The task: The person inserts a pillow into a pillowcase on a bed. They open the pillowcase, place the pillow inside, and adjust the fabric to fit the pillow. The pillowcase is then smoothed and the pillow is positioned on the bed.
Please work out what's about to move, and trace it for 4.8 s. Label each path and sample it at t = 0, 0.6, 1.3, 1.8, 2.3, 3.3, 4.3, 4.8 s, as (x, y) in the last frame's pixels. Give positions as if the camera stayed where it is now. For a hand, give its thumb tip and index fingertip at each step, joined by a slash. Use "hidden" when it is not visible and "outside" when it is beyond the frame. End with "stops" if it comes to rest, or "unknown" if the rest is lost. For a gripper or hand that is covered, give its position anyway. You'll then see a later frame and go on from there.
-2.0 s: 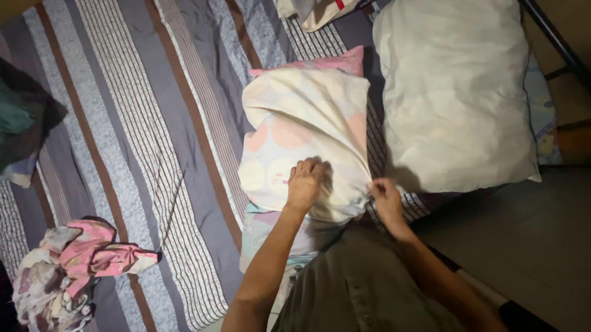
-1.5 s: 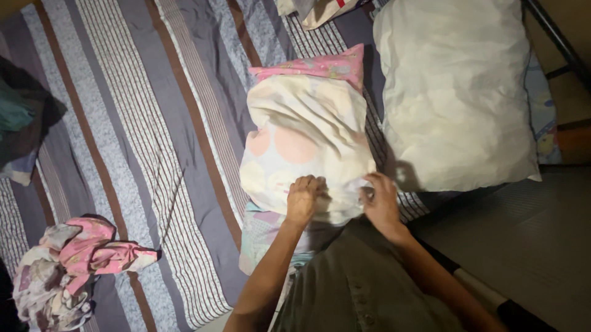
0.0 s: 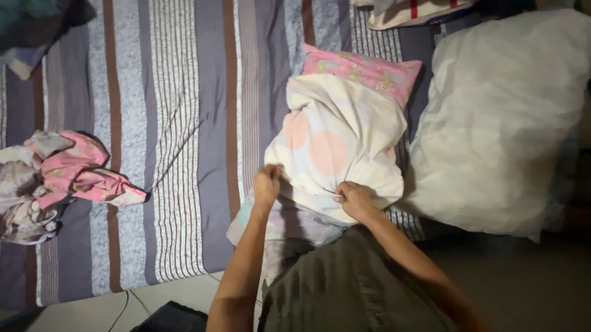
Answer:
cream pillowcase with pink circles: (336, 148) (339, 144) (334, 144) (335, 143) (340, 142) (353, 141) (339, 136) (343, 133)
left hand: (276, 171)/(277, 170) (272, 165)/(270, 165) (267, 161)/(269, 161) (266, 182)/(265, 173) (328, 191)/(334, 179) (394, 179)/(408, 156) (385, 174)/(398, 154) (379, 146)/(378, 135)
right hand: (336, 198)/(339, 194) (330, 188)/(334, 186) (329, 191)/(331, 185) (335, 189)/(335, 185) (393, 197)/(396, 195) (384, 199)/(379, 196) (363, 184)/(363, 184) (373, 191)/(363, 189)

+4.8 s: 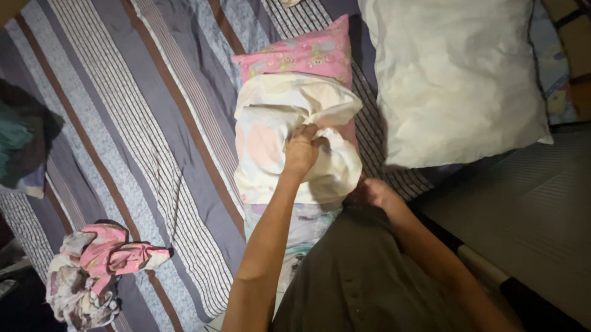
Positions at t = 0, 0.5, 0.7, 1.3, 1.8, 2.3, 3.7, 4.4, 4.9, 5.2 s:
cream pillowcase with pink circles: (295, 138) (295, 138) (295, 137) (295, 138) (298, 141) (296, 146) (301, 155) (302, 152) (289, 162) (294, 159)
left hand: (326, 140)/(320, 129) (318, 138)/(321, 124) (331, 155)/(326, 130) (302, 140)/(308, 128) (307, 154)/(307, 139) (291, 187)/(293, 175) (267, 207)/(266, 206) (256, 206)/(256, 209) (257, 177)/(253, 172) (258, 180)/(258, 179)
right hand: (358, 174)/(349, 176) (357, 166)/(349, 172) (352, 165)/(345, 171) (359, 183)/(349, 182) (357, 223)/(353, 222) (339, 196)/(337, 189) (321, 220)/(311, 216) (323, 217)/(315, 214) (307, 191)/(299, 180) (307, 182)/(297, 175)

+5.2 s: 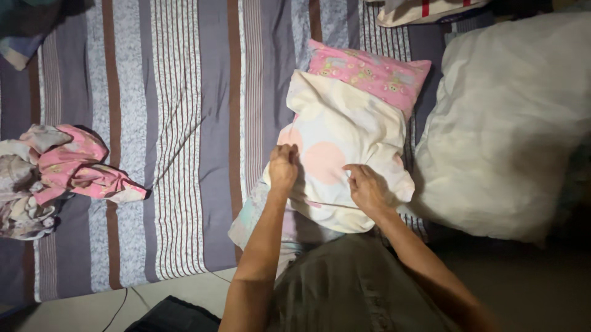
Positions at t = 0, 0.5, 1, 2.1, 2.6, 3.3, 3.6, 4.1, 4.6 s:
cream pillowcase with pink circles: (344, 152) (344, 153) (346, 149) (342, 158) (340, 159) (365, 156) (390, 107) (403, 100) (409, 100)
pastel patchwork pillow: (295, 229) (295, 229) (295, 229) (295, 229) (293, 226) (269, 215) (287, 214) (342, 173) (353, 170)
left hand: (293, 155)/(293, 153) (305, 163)/(302, 157) (292, 160)/(291, 157) (269, 154)/(267, 145) (286, 174)/(276, 161) (337, 200)/(329, 198) (381, 204)/(362, 190) (389, 209)/(394, 186) (364, 168)/(366, 162)
right hand: (350, 179)/(345, 168) (341, 202)/(334, 194) (405, 190)/(409, 182) (365, 208)/(367, 191) (364, 209)/(368, 190) (395, 183)/(385, 178) (402, 138)/(388, 125) (422, 147)/(412, 141) (417, 169)/(421, 147)

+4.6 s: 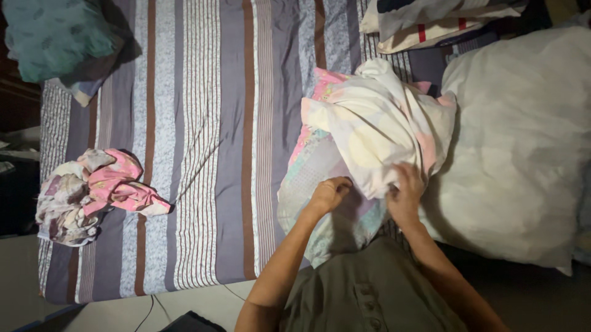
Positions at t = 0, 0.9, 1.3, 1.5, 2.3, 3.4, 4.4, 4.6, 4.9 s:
cream pillowcase with pink circles: (383, 127) (387, 113) (389, 119) (385, 124) (370, 135) (377, 137) (365, 142) (360, 147) (364, 147)
pastel patchwork pillow: (328, 189) (315, 231) stops
left hand: (347, 190)/(349, 184) (342, 165)/(347, 156) (357, 131)/(360, 125) (341, 132)/(338, 127) (305, 157)/(297, 150) (311, 141)/(310, 130) (292, 167)/(290, 160) (282, 181)/(282, 175) (296, 161)/(291, 148)
right hand: (396, 190)/(397, 169) (412, 162)/(414, 155) (397, 183)/(394, 176) (392, 197)/(387, 191) (357, 194)/(363, 173) (359, 161)/(360, 147) (322, 213)/(314, 202) (339, 192)/(337, 183) (361, 176)/(368, 165)

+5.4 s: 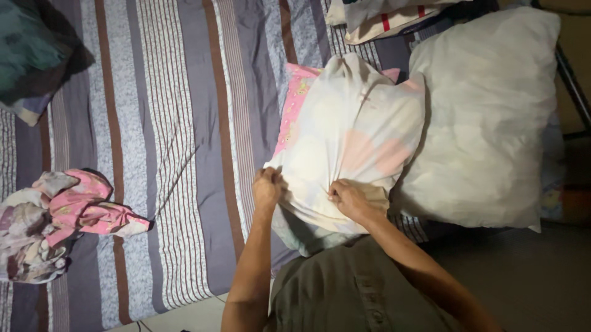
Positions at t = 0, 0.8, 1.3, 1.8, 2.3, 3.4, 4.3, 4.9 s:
left hand: (278, 177)/(277, 175) (305, 167)/(304, 164) (302, 170)/(299, 168) (295, 181)/(289, 171) (271, 177)/(270, 172) (270, 181)/(268, 181) (298, 134)/(295, 132) (281, 162)/(282, 161)
right hand: (331, 197)/(333, 193) (384, 174)/(387, 159) (377, 176)/(386, 161) (377, 187)/(375, 180) (373, 192)/(372, 186) (322, 191)/(318, 186) (353, 153)/(354, 136) (357, 157)/(353, 145)

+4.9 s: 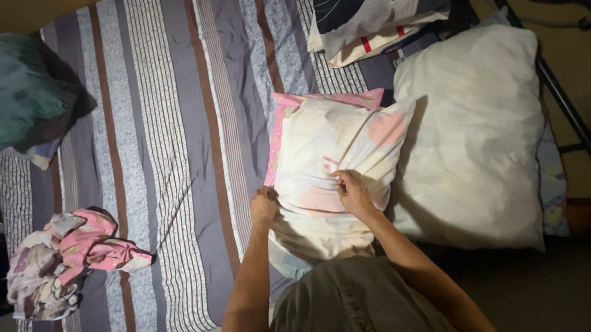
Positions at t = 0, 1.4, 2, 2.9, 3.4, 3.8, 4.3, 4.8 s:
cream pillowcase with pink circles: (334, 177) (328, 178) (330, 178) (329, 177) (328, 191) stops
pastel patchwork pillow: (289, 265) (289, 265) (289, 265) (287, 252) (282, 254) (281, 254) (282, 255) (281, 261)
left hand: (270, 194)/(271, 192) (291, 189)/(291, 185) (280, 170)/(279, 163) (275, 150)/(277, 146) (270, 171)/(269, 175) (270, 183)/(271, 191) (270, 181)/(271, 188) (265, 190)/(265, 190)
right hand: (339, 186)/(334, 175) (367, 178)/(361, 174) (375, 191)/(375, 186) (392, 147)/(384, 151) (372, 179)/(361, 181) (398, 170)/(386, 167) (373, 176)/(365, 178) (371, 206)/(368, 205)

